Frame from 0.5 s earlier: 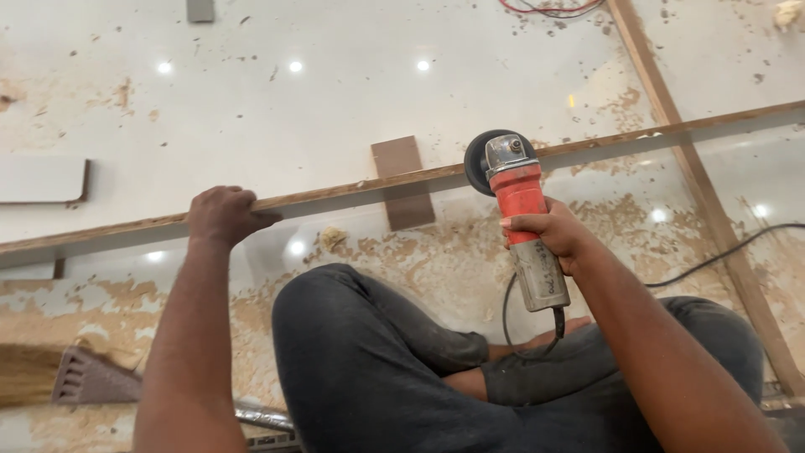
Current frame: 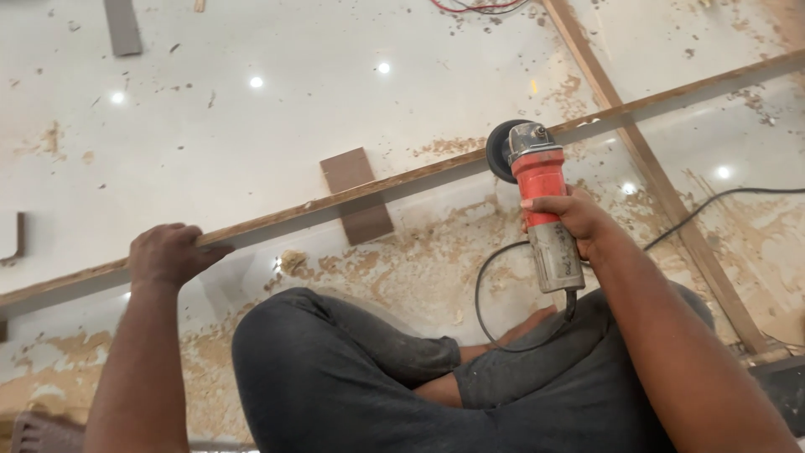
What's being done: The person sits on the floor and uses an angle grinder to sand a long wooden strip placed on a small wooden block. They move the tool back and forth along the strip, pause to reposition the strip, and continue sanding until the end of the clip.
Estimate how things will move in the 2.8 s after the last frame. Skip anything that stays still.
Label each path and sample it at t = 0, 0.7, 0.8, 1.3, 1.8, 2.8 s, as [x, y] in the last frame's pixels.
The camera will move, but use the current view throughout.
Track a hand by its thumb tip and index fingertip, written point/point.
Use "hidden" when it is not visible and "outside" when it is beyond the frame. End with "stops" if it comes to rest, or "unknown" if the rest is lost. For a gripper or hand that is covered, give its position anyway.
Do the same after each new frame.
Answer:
red and grey angle grinder: [543, 201] [592, 184] [564, 189] [367, 243] [471, 217] [624, 172]
left hand: [233, 251]/[197, 250] [234, 250]/[198, 249] [233, 249]/[197, 246] [235, 249]/[199, 249] [237, 242]/[199, 239] [236, 241]/[225, 231]
right hand: [528, 204]/[526, 199] [583, 187]/[575, 184] [554, 194]/[549, 190] [353, 267]/[361, 245] [461, 227]/[457, 213] [619, 171]/[603, 170]

